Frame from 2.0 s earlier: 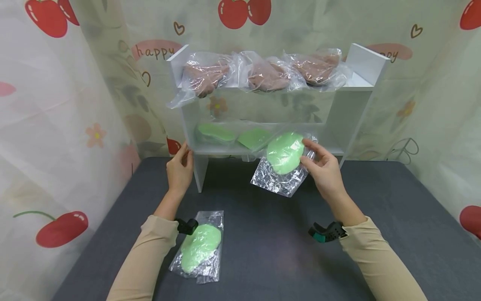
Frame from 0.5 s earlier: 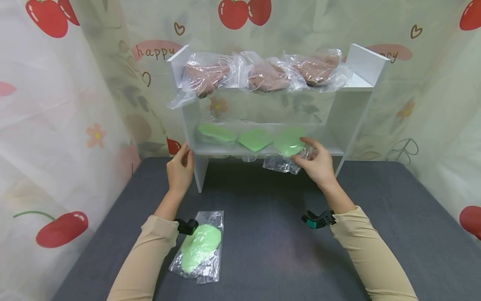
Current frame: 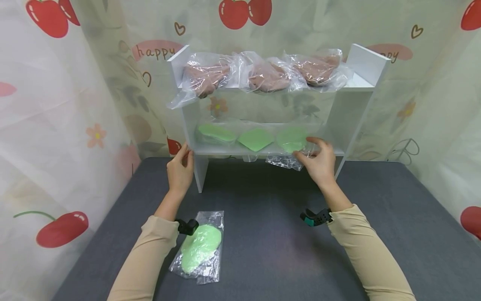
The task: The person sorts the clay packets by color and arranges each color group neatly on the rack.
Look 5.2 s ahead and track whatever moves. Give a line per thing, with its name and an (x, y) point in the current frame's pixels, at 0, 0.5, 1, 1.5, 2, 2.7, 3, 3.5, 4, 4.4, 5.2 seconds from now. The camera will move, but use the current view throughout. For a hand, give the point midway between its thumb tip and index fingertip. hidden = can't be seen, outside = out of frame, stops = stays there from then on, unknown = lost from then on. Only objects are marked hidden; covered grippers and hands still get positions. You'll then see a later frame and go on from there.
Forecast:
right hand: (298, 145) (292, 146) (296, 147) (298, 154) (290, 168) (253, 201) (242, 213) (226, 223) (220, 226) (213, 228) (208, 232)

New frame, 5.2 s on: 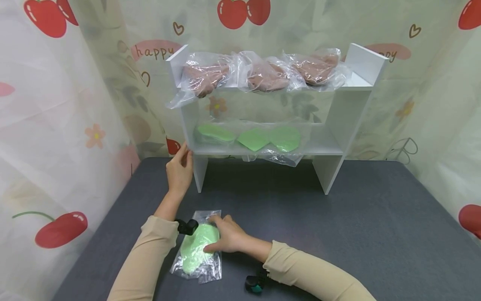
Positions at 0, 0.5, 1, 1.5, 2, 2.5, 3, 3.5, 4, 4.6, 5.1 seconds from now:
bagged green clay packet: (200, 247) (203, 247) (215, 241) (225, 233) (231, 227) (234, 215) (244, 200) (256, 183) (271, 169) (295, 153) (306, 145)
right hand: (208, 232) (212, 230) (223, 223) (231, 219) (237, 213) (243, 204) (255, 191) (268, 179) (281, 168) (305, 152) (315, 145)

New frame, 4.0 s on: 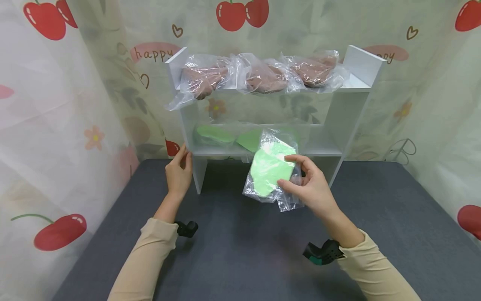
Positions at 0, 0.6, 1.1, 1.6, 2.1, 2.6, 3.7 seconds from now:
bagged green clay packet: (271, 170) (294, 154) (305, 147) (312, 142) (314, 140) (313, 138) hidden
right hand: (280, 169) (304, 153) (314, 146) (319, 143) (322, 140) (321, 139) unknown

